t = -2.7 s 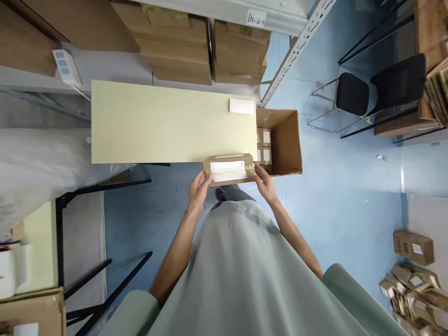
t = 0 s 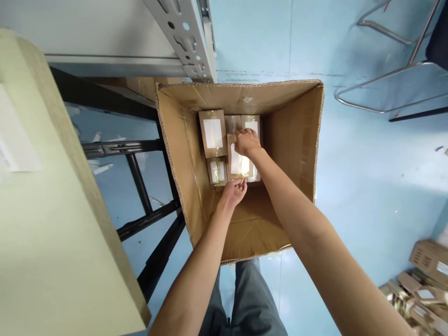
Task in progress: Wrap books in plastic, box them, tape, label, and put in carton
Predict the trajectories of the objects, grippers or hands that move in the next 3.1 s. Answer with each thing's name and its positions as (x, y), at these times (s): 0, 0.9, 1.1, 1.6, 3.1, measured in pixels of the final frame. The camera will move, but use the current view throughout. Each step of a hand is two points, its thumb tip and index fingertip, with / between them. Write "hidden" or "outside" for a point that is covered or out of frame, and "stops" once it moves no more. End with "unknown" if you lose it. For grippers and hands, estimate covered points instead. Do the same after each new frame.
small taped cardboard box with white label: (240, 159) (242, 136) (242, 136) (242, 136) hidden
left hand: (243, 180)/(239, 174) (234, 247)/(234, 230) (209, 324)/(211, 293) unknown
right hand: (235, 143)/(234, 135) (270, 268)/(255, 233) outside/(263, 286) unknown

